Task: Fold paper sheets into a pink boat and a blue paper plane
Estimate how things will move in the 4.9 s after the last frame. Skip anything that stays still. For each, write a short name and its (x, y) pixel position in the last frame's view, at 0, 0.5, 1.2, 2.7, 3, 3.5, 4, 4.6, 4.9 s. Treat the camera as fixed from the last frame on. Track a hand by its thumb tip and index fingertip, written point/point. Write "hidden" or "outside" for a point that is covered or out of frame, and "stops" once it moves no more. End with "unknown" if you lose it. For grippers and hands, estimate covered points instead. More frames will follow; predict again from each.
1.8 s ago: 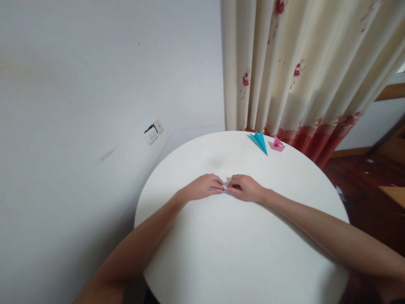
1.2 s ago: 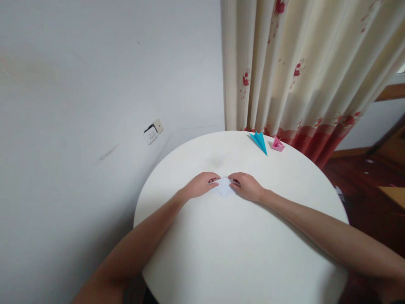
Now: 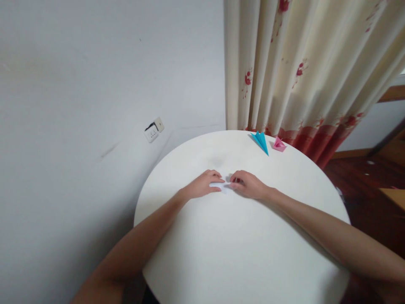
white folded paper: (225, 185) (227, 184) (231, 192) (229, 190) (229, 190) (228, 190) (229, 191) stops
left hand: (221, 190)/(225, 183) (222, 192)/(228, 187) (219, 188)/(234, 193) (225, 193)/(230, 192) (226, 193)/(232, 188) (226, 193)/(232, 180) (230, 202)/(234, 180) (231, 208)/(236, 181) (231, 207)/(235, 181)
right hand: (231, 186)/(231, 183) (239, 179)/(237, 178) (241, 182)/(230, 182) (238, 181)/(239, 184) (238, 181)/(237, 185) (234, 183)/(237, 186) (235, 191)/(233, 192) (230, 195)/(232, 195) (232, 196)/(233, 197)

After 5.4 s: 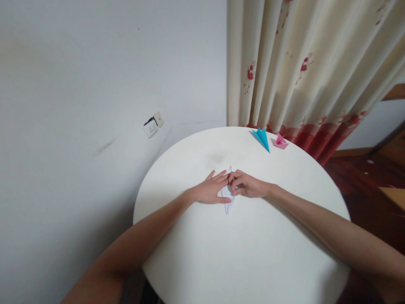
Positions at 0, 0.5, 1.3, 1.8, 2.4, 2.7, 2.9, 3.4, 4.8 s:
white folded paper: (228, 190) (227, 190) (227, 190) (227, 189) (226, 190) (225, 191) (224, 192) (224, 191) (227, 178)
left hand: (231, 203)/(236, 179) (231, 204)/(236, 179) (230, 202)/(234, 182) (231, 200)/(234, 180) (230, 197)/(235, 183) (229, 203)/(236, 181) (227, 203)/(236, 182) (227, 203)/(237, 181) (221, 183)/(222, 185)
right hand: (232, 195)/(234, 196) (231, 193)/(234, 194) (228, 192)/(233, 194) (226, 192)/(232, 191) (227, 193)/(230, 192) (228, 201)/(230, 197) (228, 203)/(229, 198) (226, 197)/(229, 193) (233, 180)/(238, 181)

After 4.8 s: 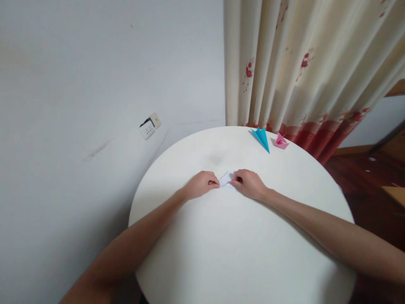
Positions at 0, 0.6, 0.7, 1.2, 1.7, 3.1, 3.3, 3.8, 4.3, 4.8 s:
white folded paper: (225, 180) (225, 172) (224, 172) (224, 171) (224, 172) (232, 175) (232, 176) (233, 177) (235, 175) (236, 175)
left hand: (220, 186)/(220, 188) (218, 177)/(218, 179) (218, 177)/(218, 179) (217, 176)/(216, 179) (217, 175)/(219, 175) (214, 176)/(224, 178) (213, 179)/(226, 178) (228, 182)/(230, 180) (233, 181)/(233, 183) (234, 178)/(233, 180)
right hand: (231, 182)/(237, 184) (230, 176)/(232, 178) (230, 176)/(232, 178) (231, 174)/(233, 177) (231, 175)/(232, 178) (247, 160)/(240, 160) (245, 174)/(238, 176) (245, 181)/(237, 180) (248, 184)/(242, 185) (248, 185)/(246, 187)

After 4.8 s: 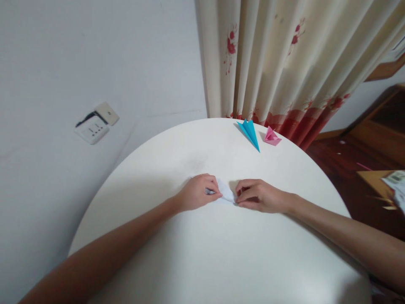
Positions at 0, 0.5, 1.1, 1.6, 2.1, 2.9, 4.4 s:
left hand: (221, 196)/(220, 199) (221, 195)/(219, 198) (220, 193)/(215, 196) (221, 191)/(216, 196) (219, 190)/(214, 195) (226, 194)/(225, 196) (233, 195)/(231, 198)
right hand: (240, 207)/(238, 209) (238, 198)/(237, 203) (239, 200)/(240, 203) (237, 196)/(239, 202) (240, 197)/(243, 201) (242, 198)/(243, 202) (254, 206)/(241, 208)

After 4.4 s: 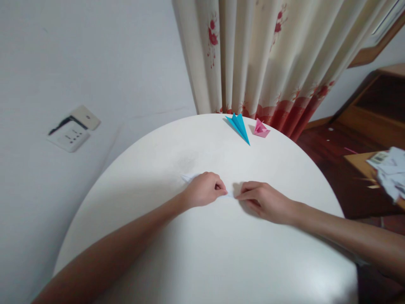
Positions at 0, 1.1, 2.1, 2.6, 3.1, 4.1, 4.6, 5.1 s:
left hand: (226, 191)/(225, 194) (225, 193)/(225, 196) (230, 193)/(224, 195) (230, 194)/(225, 195) (229, 194)/(225, 195) (233, 194)/(231, 193) stops

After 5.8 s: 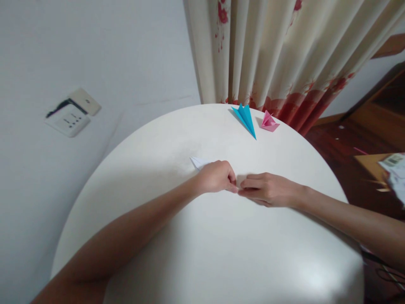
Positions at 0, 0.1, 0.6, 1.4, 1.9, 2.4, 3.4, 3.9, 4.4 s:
left hand: (237, 192)/(234, 189) (236, 192)/(234, 189) (236, 192)/(234, 188) (235, 191)/(234, 189) (219, 184)/(220, 186) (221, 179)/(217, 182) (217, 179)/(224, 169) (222, 214)/(225, 179) (209, 177)/(208, 175)
right hand: (248, 196)/(243, 200) (248, 196)/(244, 199) (247, 197)/(240, 201) (248, 197)/(241, 204) (248, 195)/(240, 202) (246, 200)/(239, 203) (244, 201)/(238, 205) (244, 201)/(233, 202) (244, 201)/(237, 205)

